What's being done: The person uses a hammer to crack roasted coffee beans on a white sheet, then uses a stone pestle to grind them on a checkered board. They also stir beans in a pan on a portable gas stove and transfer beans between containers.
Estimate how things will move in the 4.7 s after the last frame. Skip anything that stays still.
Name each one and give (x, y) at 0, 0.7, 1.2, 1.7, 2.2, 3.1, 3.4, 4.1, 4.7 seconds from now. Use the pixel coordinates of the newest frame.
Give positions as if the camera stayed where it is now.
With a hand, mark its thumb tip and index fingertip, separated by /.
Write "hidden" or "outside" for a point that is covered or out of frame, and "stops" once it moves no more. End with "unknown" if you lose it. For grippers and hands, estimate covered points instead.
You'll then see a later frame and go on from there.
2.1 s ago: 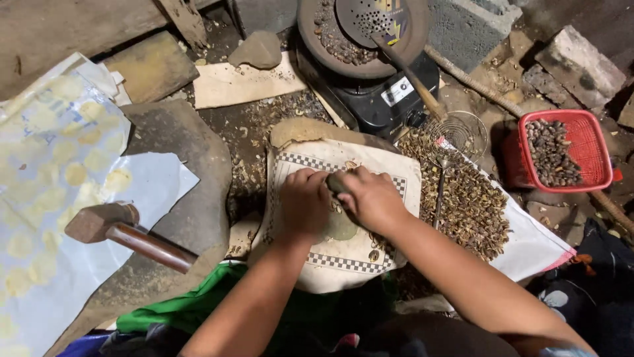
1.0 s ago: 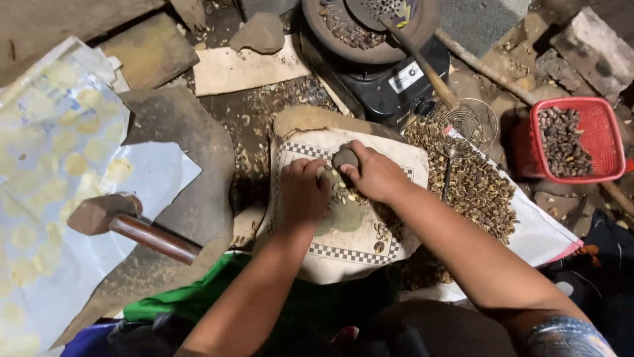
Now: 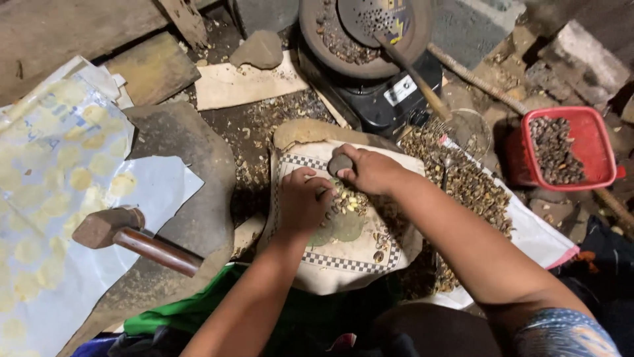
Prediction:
rounded grey stone: (340, 165) (366, 164) (338, 176) (342, 169) (389, 192) (397, 195) stops
handful of pale yellow kernels: (348, 202) (348, 202) (348, 202) (348, 202) (348, 202) (348, 202) (348, 202) (348, 202) (337, 299)
left hand: (334, 195)/(328, 190) (332, 196)/(325, 191) (324, 176)/(325, 170) (319, 180)/(328, 172) (352, 234)/(357, 226) (349, 282)/(351, 261) (353, 277)/(353, 263) (316, 229)/(329, 230) (330, 255)/(338, 273)
right hand: (340, 176)/(339, 155) (363, 175)/(373, 154) (345, 179)/(345, 154) (345, 177)/(345, 156) (394, 208)/(380, 179) (356, 214)/(352, 213) (351, 199)/(349, 198) (350, 193)/(341, 188) (345, 192)/(340, 190)

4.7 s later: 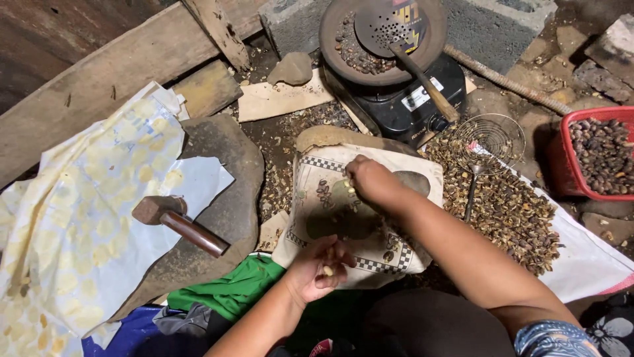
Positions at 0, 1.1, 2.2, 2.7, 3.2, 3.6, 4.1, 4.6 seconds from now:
heavy hammer with brown handle: (173, 219) (173, 219) (173, 219) (175, 238) (204, 217) (140, 167) (169, 185) (142, 173)
handful of pale yellow kernels: (327, 271) (327, 243) (276, 216) (167, 232) (61, 248) outside stops
left hand: (333, 237)/(339, 253) (327, 226)/(333, 227) (293, 188)/(298, 194) (116, 231)/(123, 227) (106, 223)/(105, 221) (170, 205)/(164, 194) (94, 221)/(92, 216) (172, 204)/(172, 198)
right hand: (354, 180)/(350, 178) (353, 182)/(354, 178) (333, 199)/(337, 185) (188, 250)/(200, 228) (212, 226)/(223, 204) (151, 186)/(162, 180) (171, 197)/(188, 180) (149, 194)/(167, 183)

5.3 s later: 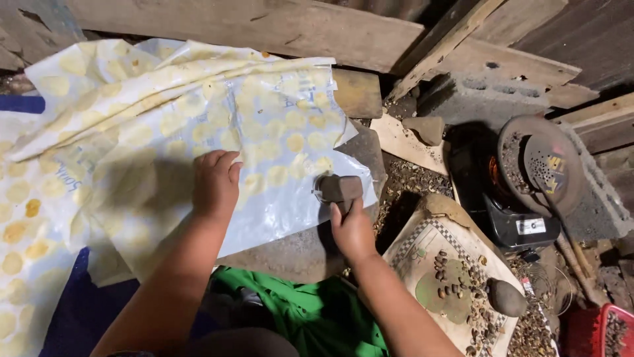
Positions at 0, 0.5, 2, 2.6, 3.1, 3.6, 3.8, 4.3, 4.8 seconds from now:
heavy hammer with brown handle: (342, 198) (341, 182) (325, 197) (333, 191) (330, 200) (336, 232) (330, 224) (341, 214) (392, 218)
left hand: (239, 162)/(237, 153) (296, 188)/(298, 176) (263, 175)/(261, 160) (233, 168)/(226, 161) (235, 171)/(230, 167) (285, 200)/(285, 191) (246, 184)/(241, 167) (235, 176)/(234, 168) (302, 214)/(313, 206)
right hand: (340, 197)/(361, 186) (335, 192)/(352, 188) (317, 211)/(339, 202) (328, 194)/(347, 190) (324, 207)/(340, 202) (330, 235)/(346, 225) (322, 234)/(342, 223) (332, 222)/(353, 211) (363, 226)/(370, 223)

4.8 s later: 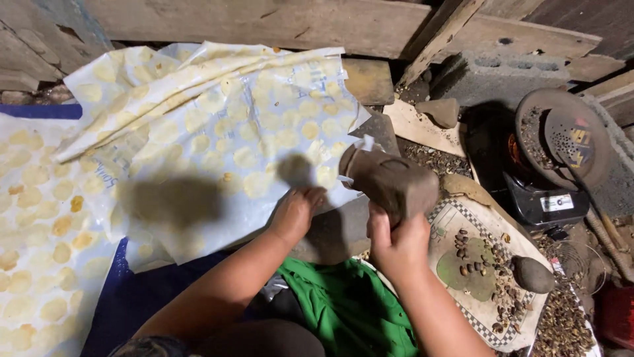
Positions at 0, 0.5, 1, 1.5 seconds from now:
heavy hammer with brown handle: (392, 192) (343, 190) (361, 175) (323, 178)
left hand: (313, 205)/(323, 197) (241, 180)/(239, 171) (299, 192)/(304, 183) (242, 198)/(240, 190)
right hand: (368, 206)/(376, 204) (338, 204)/(356, 197) (349, 192)/(365, 197) (321, 193)/(340, 187)

